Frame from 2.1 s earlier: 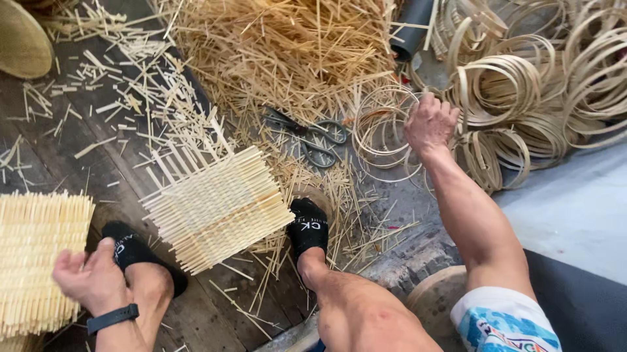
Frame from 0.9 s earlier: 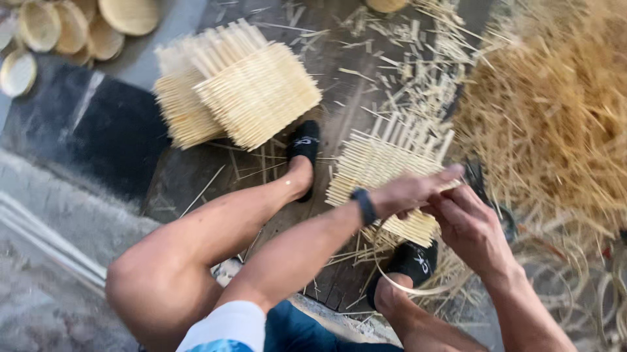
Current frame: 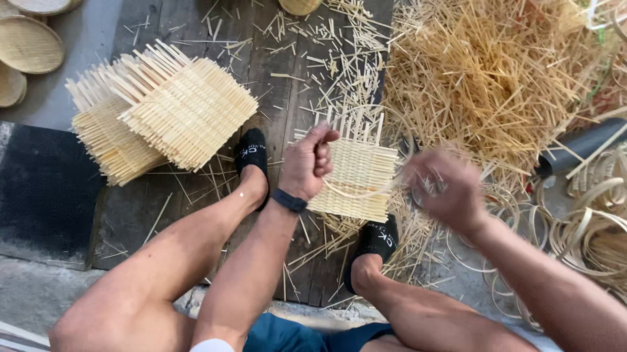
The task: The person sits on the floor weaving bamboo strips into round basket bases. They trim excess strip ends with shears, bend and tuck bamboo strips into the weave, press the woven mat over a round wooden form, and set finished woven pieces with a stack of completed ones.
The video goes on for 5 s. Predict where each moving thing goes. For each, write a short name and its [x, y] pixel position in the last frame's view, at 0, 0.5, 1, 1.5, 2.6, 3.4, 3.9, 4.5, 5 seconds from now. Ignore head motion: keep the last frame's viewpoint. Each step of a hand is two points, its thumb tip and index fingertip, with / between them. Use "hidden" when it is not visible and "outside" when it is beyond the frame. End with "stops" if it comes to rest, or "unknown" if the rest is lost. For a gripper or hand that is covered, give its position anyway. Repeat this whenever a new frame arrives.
woven bamboo mat: [351, 176] [351, 176] [351, 176] [351, 176] [339, 177] [347, 166] [341, 177] [350, 180] [363, 162]
thin bamboo hoop: [362, 161] [346, 178] [343, 161] [339, 180] [342, 179] [347, 182] [340, 189] hidden hidden
metal shears: [423, 170] [423, 170] [423, 170] [423, 170] [423, 170] [423, 170] [423, 170] [423, 175] [411, 199]
left hand: [323, 125]/[335, 139] [330, 131]/[322, 144] [303, 139]/[310, 146] [311, 172]/[307, 166] [313, 173]/[310, 169] [346, 148]/[349, 149] [346, 149]/[342, 153] [328, 209]/[333, 206] [356, 197]/[354, 159]
right hand: [402, 167]/[407, 164] [382, 136]/[401, 164] [381, 163]/[383, 159] [370, 180]/[374, 175] [372, 178]/[378, 174] [328, 208]/[325, 181] [353, 153]/[355, 162] [427, 205]/[432, 203] [413, 217]/[417, 207]

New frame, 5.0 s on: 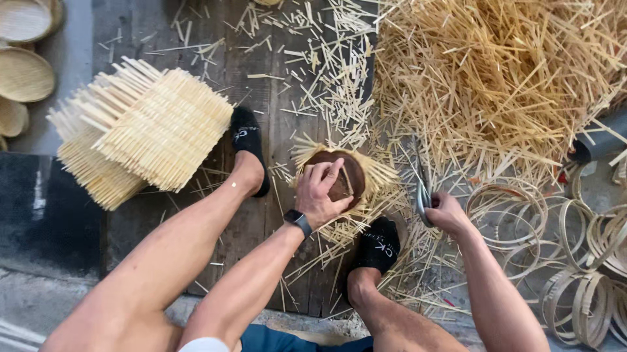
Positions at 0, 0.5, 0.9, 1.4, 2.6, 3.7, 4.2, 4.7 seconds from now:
woven bamboo mat: [343, 171] [336, 178] [333, 179] [336, 184] [328, 182] [340, 185] [341, 183] [337, 188]
metal shears: [423, 191] [388, 225] [405, 204] [397, 191] [401, 205] [401, 196] [392, 185] [388, 185]
round wooden form: [335, 176] [338, 180] [336, 179] [340, 185] [332, 186] [341, 188] [341, 187] [338, 191]
left hand: [349, 201]/[342, 161] [351, 205]/[333, 163] [348, 201]/[337, 162] [351, 206]/[344, 167] [331, 212]/[348, 188] [353, 213]/[354, 176] [343, 215]/[357, 183] [326, 213]/[353, 194]
right hand: [422, 214]/[428, 201] [369, 213]/[374, 221] [391, 214]/[422, 215] [405, 199]/[423, 196] [385, 217]/[390, 230] [409, 205]/[428, 199] [397, 195]/[419, 186] [401, 194]/[415, 184]

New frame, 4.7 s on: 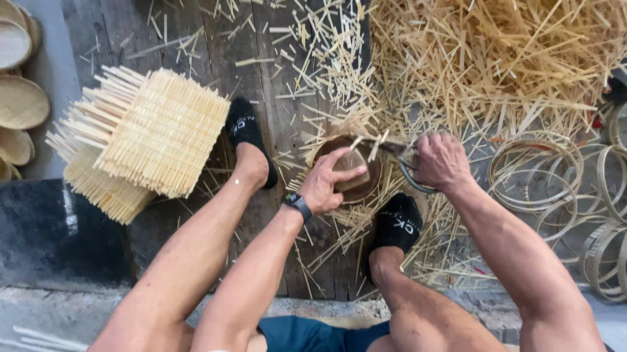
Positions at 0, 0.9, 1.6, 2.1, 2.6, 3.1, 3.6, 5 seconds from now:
woven bamboo mat: [345, 166] [344, 160] [346, 160] [349, 164] [347, 167] [346, 166] [348, 173] [349, 180]
metal shears: [402, 154] [400, 156] [396, 152] [400, 154] [394, 153] [396, 153] [438, 126] [449, 124]
left hand: [339, 193]/[364, 170] [355, 195]/[358, 155] [360, 184]/[342, 142] [350, 189]/[344, 142] [338, 192]/[361, 151] [357, 191]/[355, 150] [330, 140]/[323, 136] [316, 185]/[324, 180]
right hand: [417, 162]/[430, 149] [413, 159]/[426, 148] [407, 161]/[428, 139] [406, 156]/[423, 139] [413, 158]/[424, 144] [417, 159]/[425, 151] [435, 160]/[445, 140] [370, 183]/[366, 185]

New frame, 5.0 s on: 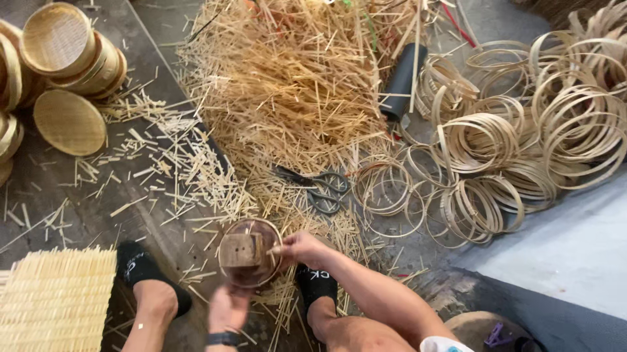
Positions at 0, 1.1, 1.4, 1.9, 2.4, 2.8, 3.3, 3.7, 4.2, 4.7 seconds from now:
woven bamboo mat: [251, 254] [190, 229] [195, 239] outside stops
round wooden form: [247, 253] [254, 222] [277, 217] [290, 212] [244, 236] [237, 236] stops
woven bamboo mat: [57, 301] [57, 301] [57, 301] [57, 301] [57, 301] [35, 303] outside [26, 250] outside [93, 200]
left hand: [233, 275]/[240, 267] [232, 222]/[232, 212] [196, 220]/[214, 228] [131, 157]/[152, 155] [224, 230]/[219, 225] [99, 284]/[66, 275] [13, 290]/[5, 276] [0, 308]/outside outside [145, 263]/[146, 252]
right hand: [272, 247]/[271, 251] [258, 239]/[271, 218] [293, 219]/[287, 206] [307, 214]/[301, 207] [266, 225]/[262, 223] [272, 229]/[273, 239] [284, 216]/[280, 222] [292, 206]/[286, 213] [292, 212]/[287, 217] [296, 192]/[278, 206]

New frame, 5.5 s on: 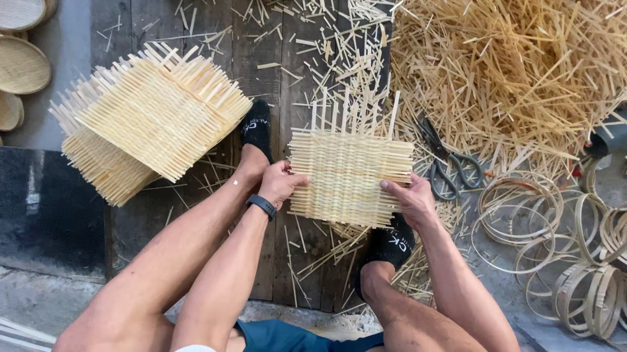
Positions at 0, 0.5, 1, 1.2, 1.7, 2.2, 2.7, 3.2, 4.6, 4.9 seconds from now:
woven bamboo mat: [350, 176] [349, 179] [345, 184] [344, 184] [344, 189] stops
thin bamboo hoop: hidden [509, 243] [509, 243] [489, 260] [482, 245] [387, 305] [371, 236] [347, 185] [333, 172] [346, 173]
left hand: [308, 177]/[302, 167] [334, 214]/[352, 184] [331, 224]/[348, 194] [333, 223]/[347, 190] [448, 230]/[456, 205] [343, 158]/[355, 226] [323, 144]/[340, 174] [307, 131]/[294, 157] [293, 133]/[301, 150] [312, 159]/[311, 154]
right hand: [382, 185]/[386, 171] [380, 186]/[383, 174] [514, 247]/[531, 251] [465, 243]/[481, 246] [513, 238]/[503, 240] [358, 248]/[356, 237] [362, 172]/[360, 157] [405, 140]/[386, 164] [387, 162]/[381, 160] [382, 166]/[387, 162]

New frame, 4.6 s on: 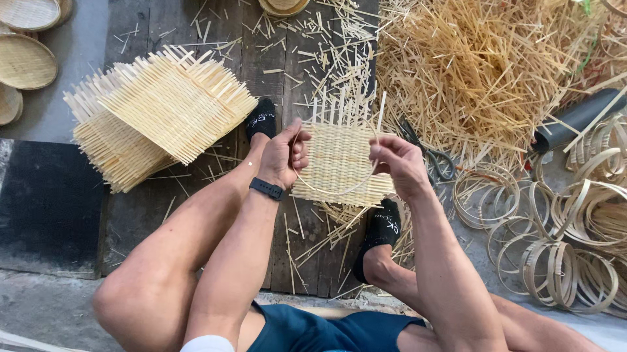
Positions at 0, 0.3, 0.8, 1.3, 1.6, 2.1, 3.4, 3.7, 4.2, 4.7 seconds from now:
woven bamboo mat: [340, 162] [340, 162] [340, 162] [340, 162] [340, 162] [346, 159] [354, 167] [352, 170] [355, 174] [373, 187]
thin bamboo hoop: [333, 154] [340, 165] [340, 169] [342, 169] [343, 171] [343, 172] [339, 181] [333, 179] [332, 178] hidden
left hand: [298, 122]/[305, 138] [310, 153]/[308, 150] [312, 162]/[307, 158] [314, 162]/[310, 158] [316, 162]/[313, 159] [321, 154]/[318, 148] [334, 141]/[336, 142] [332, 139]/[332, 144] [337, 140]/[331, 142] [332, 189]/[342, 185]
right hand: [377, 145]/[372, 145] [371, 159]/[374, 156] [371, 166]/[375, 162] [371, 165]/[376, 161] [372, 168]/[376, 165] [364, 169]/[373, 160] [346, 147]/[347, 148] [341, 141]/[344, 149] [344, 135]/[346, 141] [459, 160]/[464, 165]

